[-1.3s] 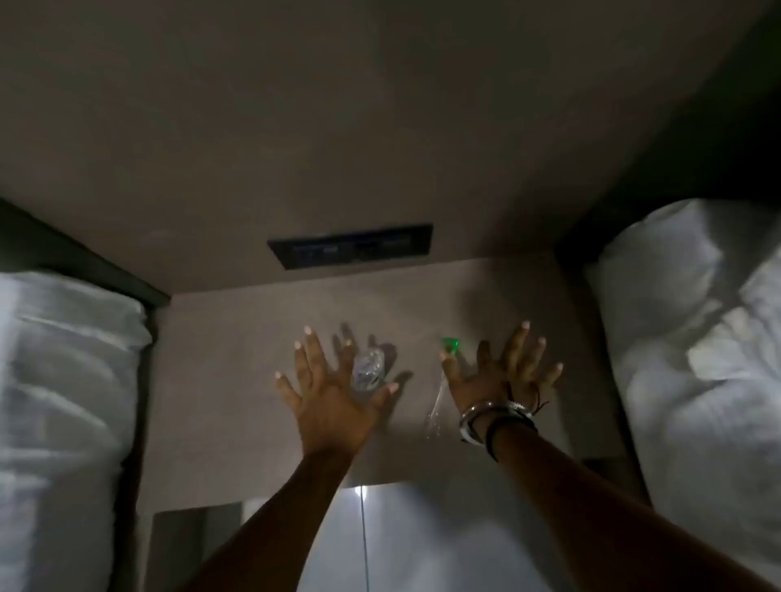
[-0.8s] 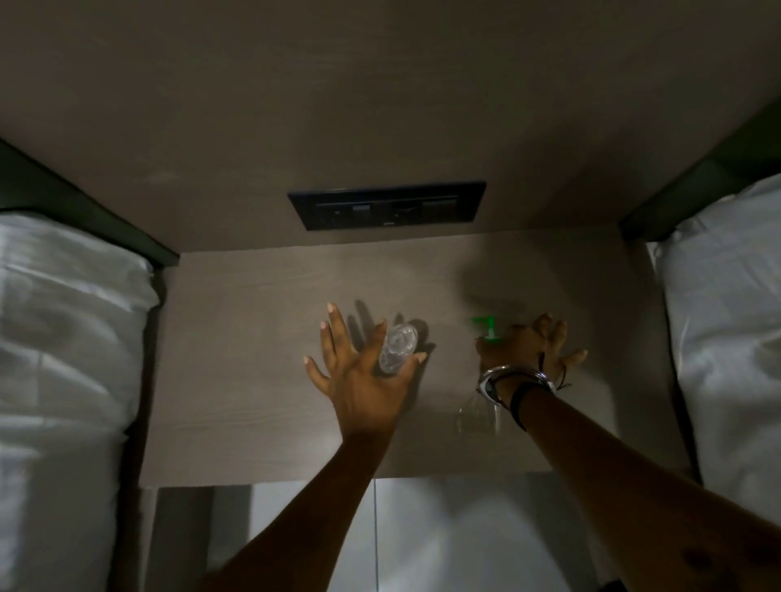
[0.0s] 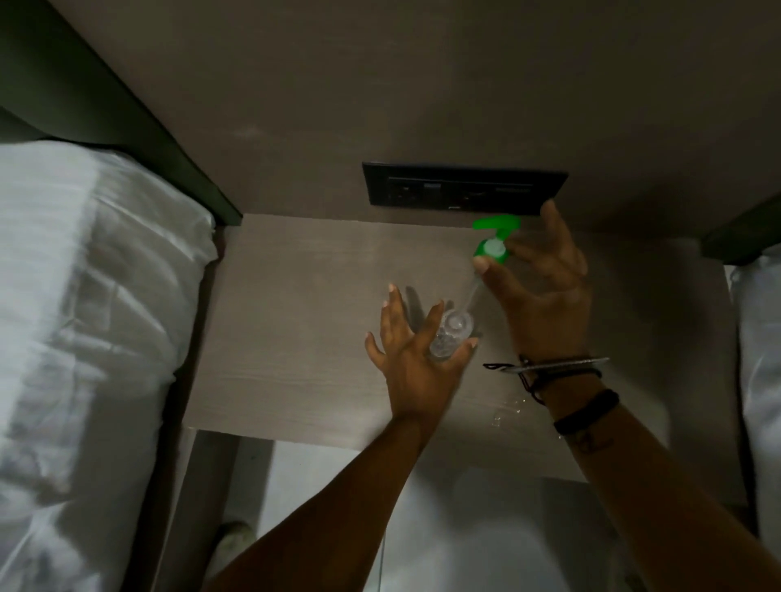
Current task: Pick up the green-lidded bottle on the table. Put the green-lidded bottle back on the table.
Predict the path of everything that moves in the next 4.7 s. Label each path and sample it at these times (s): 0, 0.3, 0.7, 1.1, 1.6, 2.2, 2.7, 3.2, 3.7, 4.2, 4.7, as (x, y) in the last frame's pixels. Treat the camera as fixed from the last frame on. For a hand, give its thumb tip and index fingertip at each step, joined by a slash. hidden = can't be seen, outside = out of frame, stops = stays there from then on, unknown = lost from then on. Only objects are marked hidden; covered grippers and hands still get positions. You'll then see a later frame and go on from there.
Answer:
green pump lid with tube: (494, 240) (466, 326) (469, 314) (475, 318) (474, 321) (464, 320) (472, 314) (473, 315) (475, 318) (475, 318) (480, 324)
left hand: (474, 342)/(444, 301) (485, 343)/(462, 314) (477, 342)/(460, 314) (477, 345)/(460, 315) (468, 342)/(456, 307) (480, 345)/(466, 318) (469, 354)/(455, 318) (473, 350)/(461, 325) (470, 352)/(459, 321) (466, 351)/(457, 313) (457, 358)/(461, 309)
right hand: (475, 264)/(495, 240) (464, 339)/(476, 319) (448, 335)/(470, 309) (440, 336)/(473, 318) (439, 353)/(470, 295) (455, 333)/(467, 313) (447, 337)/(474, 316) (454, 335)/(479, 312) (440, 344)/(475, 290) (461, 341)/(466, 324) (466, 324)/(487, 330)

